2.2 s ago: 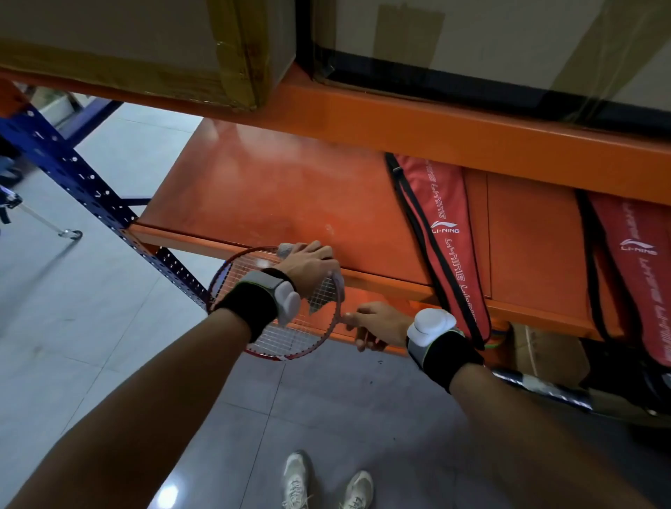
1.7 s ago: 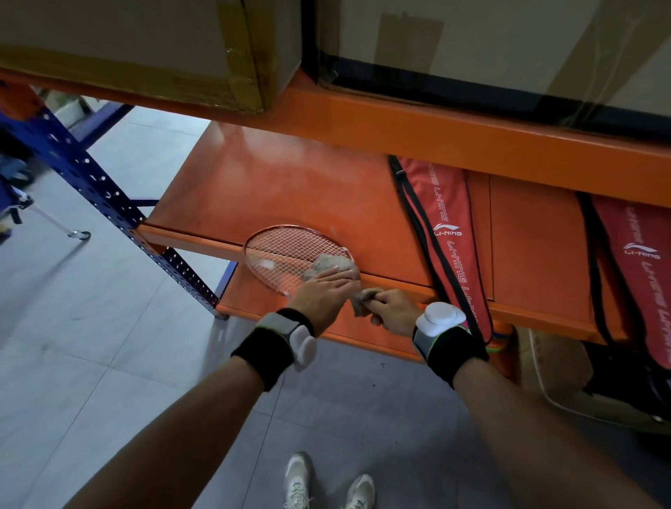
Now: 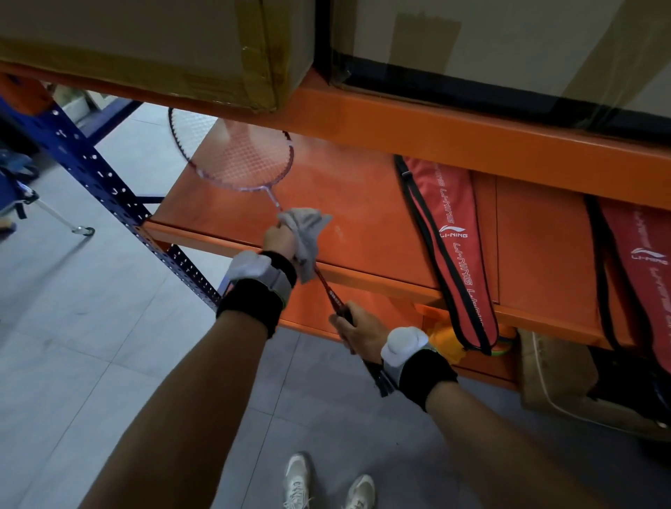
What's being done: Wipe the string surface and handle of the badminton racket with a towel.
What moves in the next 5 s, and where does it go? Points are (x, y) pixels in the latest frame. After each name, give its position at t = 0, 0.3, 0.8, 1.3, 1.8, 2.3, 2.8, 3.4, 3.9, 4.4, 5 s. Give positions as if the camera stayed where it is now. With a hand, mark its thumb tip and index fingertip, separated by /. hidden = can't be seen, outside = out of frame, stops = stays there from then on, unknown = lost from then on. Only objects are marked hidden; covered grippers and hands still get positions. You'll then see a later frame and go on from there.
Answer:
red badminton racket: (281, 212) (284, 204) (264, 210) (275, 203) (290, 211) (293, 206) (279, 198) (310, 190) (281, 207) (266, 212) (255, 204)
grey towel: (304, 235) (318, 252) (317, 271) (321, 264) (336, 286) (342, 285) (324, 270) (334, 303) (327, 323) (337, 325) (338, 317)
left hand: (289, 225)/(291, 229) (304, 239)/(309, 242) (300, 257)/(308, 263) (301, 251)/(308, 255) (329, 270)/(342, 291) (332, 273)/(342, 285) (313, 255)/(327, 267) (334, 305)/(341, 278) (322, 254)/(320, 255) (322, 251)/(333, 263) (315, 246)/(323, 261)
right hand: (331, 317)/(339, 323) (322, 311)/(333, 318) (313, 310)/(326, 322) (311, 302)/(319, 317) (331, 309)/(338, 319) (335, 309)/(334, 322) (322, 282)/(323, 322) (322, 275)/(329, 272) (314, 296)/(319, 287) (322, 298)/(333, 289) (322, 290)/(336, 283)

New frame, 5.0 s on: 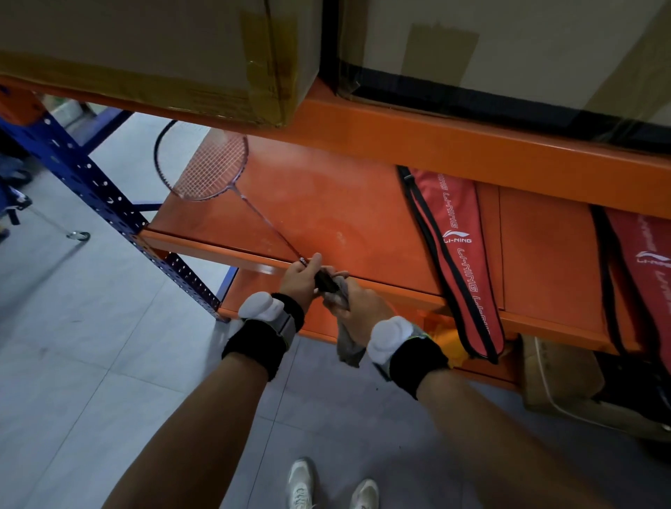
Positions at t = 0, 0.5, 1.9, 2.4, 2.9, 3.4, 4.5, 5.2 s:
red badminton racket: (259, 214) (249, 211) (251, 232) (278, 215) (240, 192) (194, 168) (290, 213) (408, 291)
grey towel: (346, 330) (355, 346) (395, 344) (397, 317) (311, 255) (256, 219) (264, 237) (264, 237)
left hand: (320, 256)/(329, 271) (307, 251)/(310, 264) (308, 248)/(315, 257) (316, 258)/(317, 267) (268, 241)/(266, 248) (218, 213)/(215, 218) (322, 256)/(329, 267) (406, 335)/(420, 335)
right hand: (329, 302)/(343, 294) (331, 315)/(341, 325) (395, 320)/(400, 329) (415, 297)/(403, 301) (322, 252)/(321, 251) (265, 228)/(262, 219) (325, 279)/(330, 283) (413, 389)/(419, 395)

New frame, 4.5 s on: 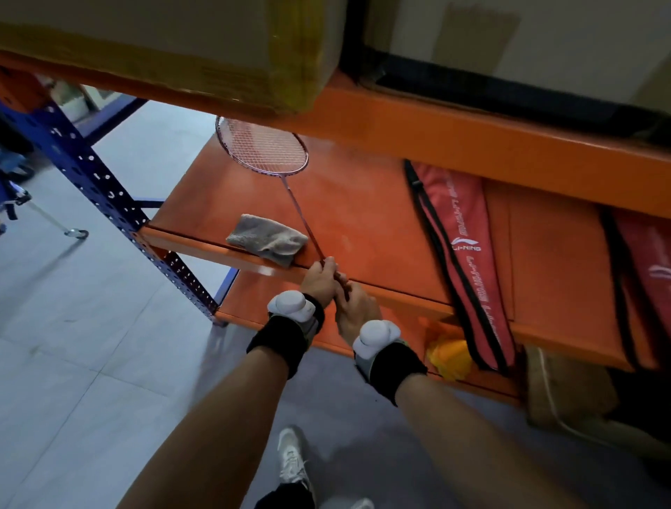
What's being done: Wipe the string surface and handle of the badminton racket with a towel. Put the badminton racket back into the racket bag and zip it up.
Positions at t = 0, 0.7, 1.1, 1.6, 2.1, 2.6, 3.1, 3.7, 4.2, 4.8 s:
red badminton racket: (300, 213) (420, 299) (410, 324) (421, 324) (423, 328) (424, 324) (412, 325) (403, 318) (422, 317) (449, 272)
left hand: (331, 259)/(338, 271) (417, 346)/(432, 347) (407, 370)/(420, 370) (416, 377)/(430, 370) (416, 382)/(430, 375) (417, 358)/(423, 355) (408, 350)/(411, 345) (398, 344)/(402, 340) (415, 341)/(420, 337) (446, 297)/(451, 289)
right hand: (334, 284)/(338, 288) (425, 404)/(431, 410) (414, 432)/(415, 441) (474, 334)/(488, 321) (470, 341)/(486, 325) (466, 333)/(487, 321) (473, 318)/(482, 316) (485, 311)/(493, 310) (483, 313)/(490, 309) (474, 317)/(478, 311)

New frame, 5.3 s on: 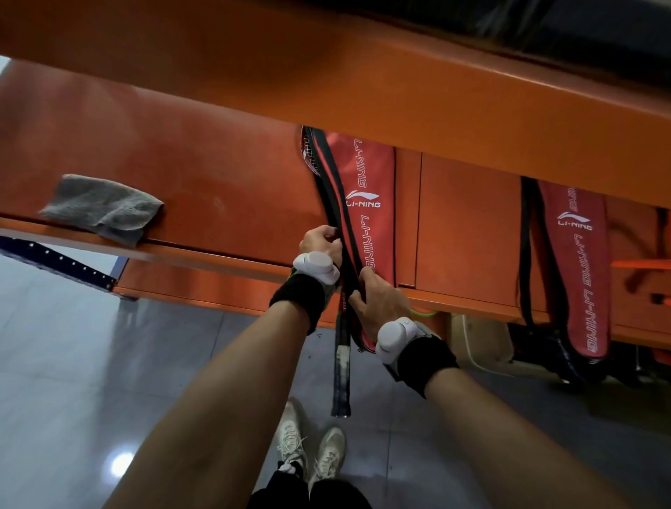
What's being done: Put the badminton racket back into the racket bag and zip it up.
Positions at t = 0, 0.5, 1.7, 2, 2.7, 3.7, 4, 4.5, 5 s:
red badminton racket: (340, 226) (340, 266) (359, 268) (359, 271) hidden hidden hidden hidden hidden
red Li-Ning racket bag: (362, 200) (361, 203) (373, 196) (375, 194) (382, 197) (388, 205) (393, 206) (395, 206) (409, 218)
left hand: (338, 239)/(338, 235) (328, 264)/(329, 261) (359, 266)/(351, 257) (359, 266)/(352, 256) (380, 294)/(372, 278) (401, 346)/(385, 331) (412, 356)/(395, 339) (391, 342)/(393, 334) (388, 310)/(402, 309)
right hand: (356, 287)/(362, 283) (350, 291)/(361, 284) (365, 284)/(373, 280) (369, 283)/(377, 280) (383, 282)/(389, 281) (406, 306)/(417, 301) (410, 312)/(441, 305) (414, 310)/(437, 308) (442, 329)/(455, 323)

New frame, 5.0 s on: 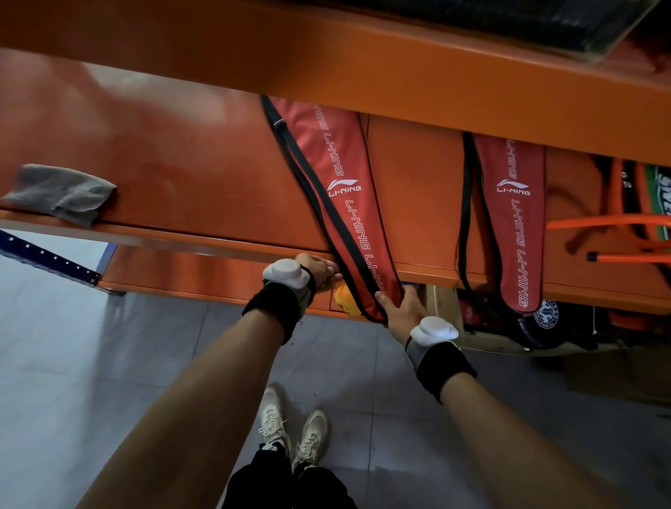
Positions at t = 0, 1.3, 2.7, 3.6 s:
red Li-Ning racket bag: (341, 188) (362, 200) (315, 263) (506, 209)
left hand: (326, 275)/(336, 272) (349, 219)/(348, 219) (322, 266)/(324, 281) (514, 282)/(499, 262)
right hand: (377, 291)/(394, 287) (372, 238)/(373, 207) (342, 324)/(329, 274) (546, 275)/(545, 290)

